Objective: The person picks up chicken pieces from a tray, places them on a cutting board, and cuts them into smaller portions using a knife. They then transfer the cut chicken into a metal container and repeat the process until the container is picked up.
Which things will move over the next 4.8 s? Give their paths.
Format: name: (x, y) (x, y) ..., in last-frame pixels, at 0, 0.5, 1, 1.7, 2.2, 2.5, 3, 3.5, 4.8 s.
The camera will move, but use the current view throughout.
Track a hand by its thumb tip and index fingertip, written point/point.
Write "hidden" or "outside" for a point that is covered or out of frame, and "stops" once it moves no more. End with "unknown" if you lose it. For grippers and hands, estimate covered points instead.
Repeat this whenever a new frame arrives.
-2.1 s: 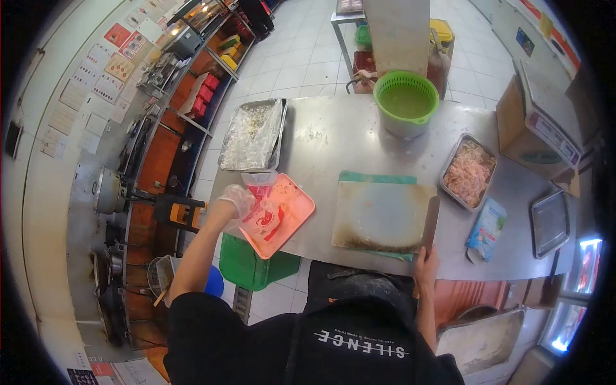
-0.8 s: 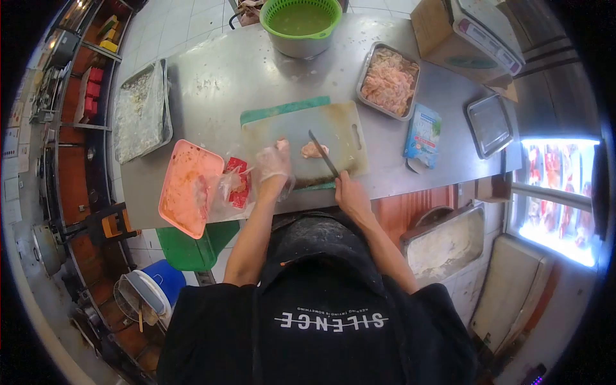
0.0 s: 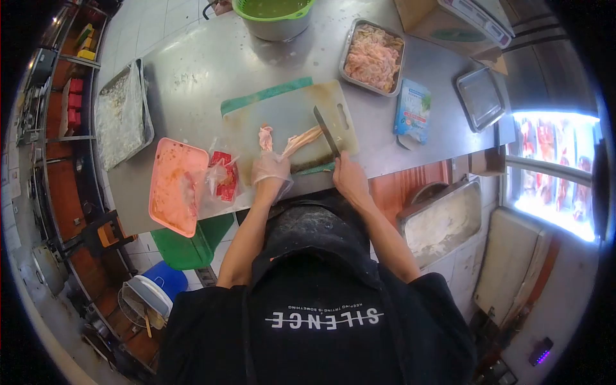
kitchen knife: (327, 134) (322, 152) (309, 142) (295, 129) (314, 154) (323, 140) (321, 149) (315, 137) (321, 177)
raw chicken piece: (301, 141) (312, 133) (307, 135) (308, 134) (309, 135) (301, 144) (309, 131) (312, 133) (294, 154)
left hand: (285, 157)/(279, 165) (308, 146)/(309, 137) (296, 157)/(294, 150) (302, 155)/(298, 150) (296, 153)/(294, 147) (286, 155)/(280, 147) (291, 152)/(287, 144) (294, 156)/(295, 158) (280, 170)/(277, 166)
right hand: (337, 161)/(342, 161) (336, 179)/(341, 177) (325, 168)/(330, 166) (313, 158)/(315, 150) (333, 180)/(336, 174) (335, 168)/(341, 168) (335, 176)/(339, 172) (328, 162)/(329, 161) (343, 198)/(348, 196)

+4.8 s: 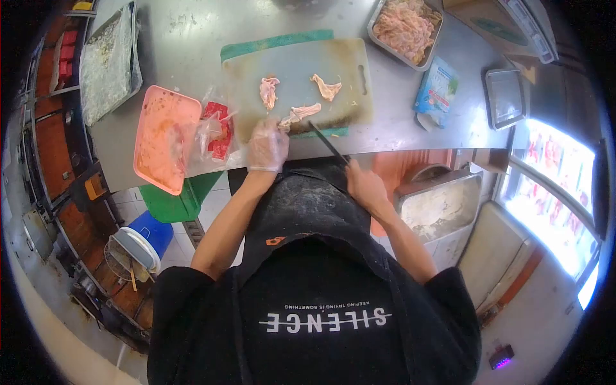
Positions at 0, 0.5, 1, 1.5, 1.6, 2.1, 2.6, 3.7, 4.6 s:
kitchen knife: (328, 143) (383, 139) (428, 140) (364, 106) (350, 99) (349, 101) (313, 113) (300, 90) (347, 94)
raw chicken piece: (301, 114) (320, 91) (437, 16) hidden hidden hidden hidden hidden hidden
raw chicken piece: (269, 92) (269, 92) (269, 92) (272, 87) (284, 85) (305, 105) (313, 101) (310, 101) (292, 109)
left hand: (283, 130)/(280, 125) (327, 114)/(323, 105) (449, 38)/(452, 25) (277, 83)/(272, 92) (286, 77)/(291, 87) (297, 110)/(286, 113) (302, 116)/(298, 108) (297, 108)/(290, 110) (302, 106)/(304, 113)
right hand: (350, 170)/(354, 168) (379, 168)/(379, 172) (415, 162)/(414, 160) (367, 139)/(367, 142) (358, 134)/(360, 135) (351, 134)/(355, 136) (333, 144)/(338, 142) (310, 120)/(311, 109) (357, 126)/(362, 128)

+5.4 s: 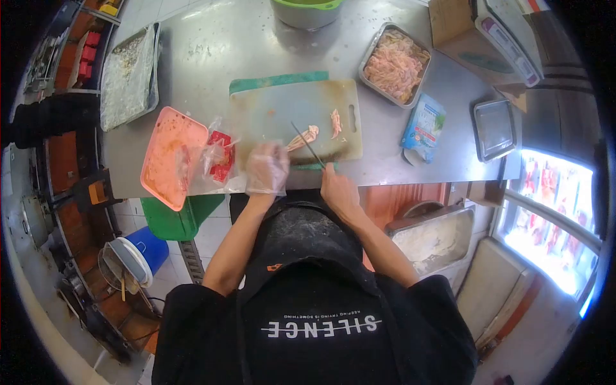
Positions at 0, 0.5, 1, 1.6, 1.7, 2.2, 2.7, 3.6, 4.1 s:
kitchen knife: (309, 145) (300, 137) (371, 160) (388, 174) (390, 169) (405, 174) (383, 140) (371, 138) (390, 166)
raw chicken piece: (303, 138) (308, 135) (316, 123) (310, 125) hidden hidden hidden hidden hidden
left hand: (282, 152)/(277, 149) (297, 154)/(298, 147) (332, 130)/(323, 121) (315, 133)/(311, 133) (324, 133)/(320, 132) (382, 81)/(359, 58) (222, 154)/(219, 146) (238, 130)/(246, 126) (258, 156)/(252, 145)
right hand: (327, 175)/(331, 173) (317, 168)/(320, 160) (368, 188)/(370, 189) (381, 198)/(379, 200) (383, 195)/(381, 196) (393, 199)/(393, 192) (377, 168)/(376, 169) (362, 171)/(365, 172) (373, 189)/(377, 186)

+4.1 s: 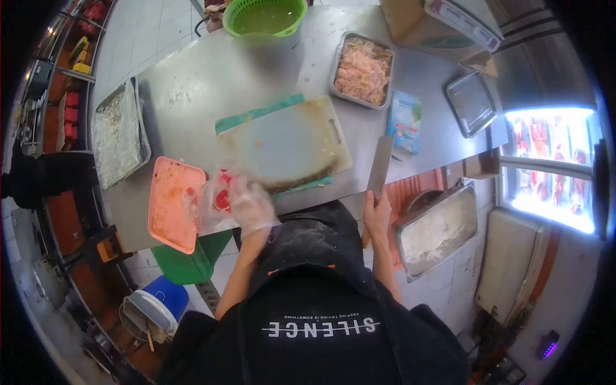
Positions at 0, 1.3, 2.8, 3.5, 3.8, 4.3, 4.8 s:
kitchen knife: (379, 167) (248, 153) (185, 186) (360, 136) (314, 140) (305, 145) (305, 149)
clear plastic bag with red label: (218, 195) (197, 220) (182, 225) (195, 218) stops
long raw chicken strip: hidden hidden hidden (279, 137) (281, 134) (292, 160) (289, 160)
left hand: (256, 187)/(248, 178) (195, 206)/(188, 201) (164, 263)/(164, 260) (250, 172)/(249, 175) (268, 147)/(262, 143) (283, 182)/(283, 172) (267, 175)/(266, 170)
right hand: (369, 192)/(372, 188) (270, 174)/(277, 173) (204, 185)/(205, 181) (366, 160)/(370, 163) (322, 163)/(327, 166) (323, 167)/(328, 166) (322, 176)/(324, 169)

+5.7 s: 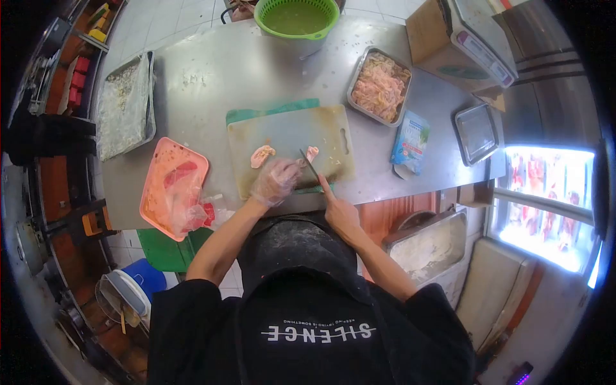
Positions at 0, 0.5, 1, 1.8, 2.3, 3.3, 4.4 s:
kitchen knife: (313, 169) (297, 173) (302, 180) (377, 177) (407, 196) (319, 151) (330, 153)
long raw chicken strip: (310, 155) (301, 162) (301, 162) (316, 151) (394, 64) hidden hidden
raw chicken piece: (262, 155) (262, 155) (262, 155) (262, 155) (262, 155) (282, 155) (309, 161)
left hand: (293, 175)/(295, 170) (287, 175)/(289, 168) (289, 177)/(291, 169) (319, 159)/(314, 156) (406, 88)/(394, 82) (283, 151)/(281, 149) (314, 177)/(312, 171)
right hand: (331, 205)/(323, 174) (318, 210)/(307, 179) (324, 215)/(313, 184) (373, 204)/(387, 185) (393, 219)/(410, 207) (330, 181)/(333, 155) (342, 181)/(342, 156)

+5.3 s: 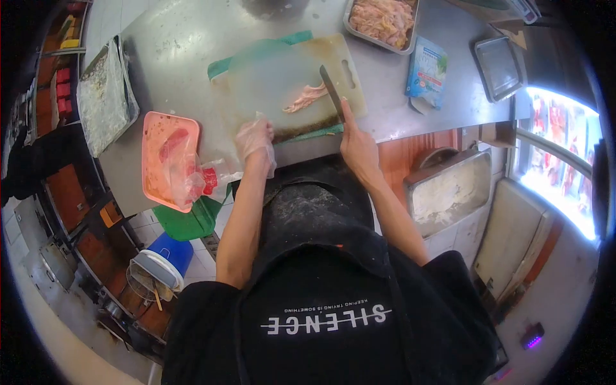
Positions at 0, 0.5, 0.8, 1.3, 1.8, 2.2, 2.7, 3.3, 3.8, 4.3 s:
kitchen knife: (333, 94) (314, 98) (314, 101) (324, 118) (332, 110) (317, 100) (305, 117) (299, 112) (366, 161) (423, 148)
raw chicken piece: (306, 97) (317, 91) (317, 90) (283, 103) (307, 98) (299, 104) (309, 100) (309, 99) (311, 97) hidden
left hand: (264, 117)/(265, 119) (310, 101)/(312, 92) (306, 104)/(306, 98) (287, 109)/(282, 105) (297, 99)/(295, 105) (275, 113)/(272, 117) (295, 119)/(296, 113) (291, 124)/(290, 118) (288, 123)/(279, 116) (335, 100)/(329, 96)
right hand: (346, 128)/(347, 98) (332, 140)/(326, 106) (333, 145)/(325, 109) (342, 156)/(337, 124) (330, 148)/(347, 121) (323, 137)/(329, 106) (325, 161)/(318, 126) (319, 151)/(311, 115) (363, 190)/(376, 167) (413, 180)/(430, 162)

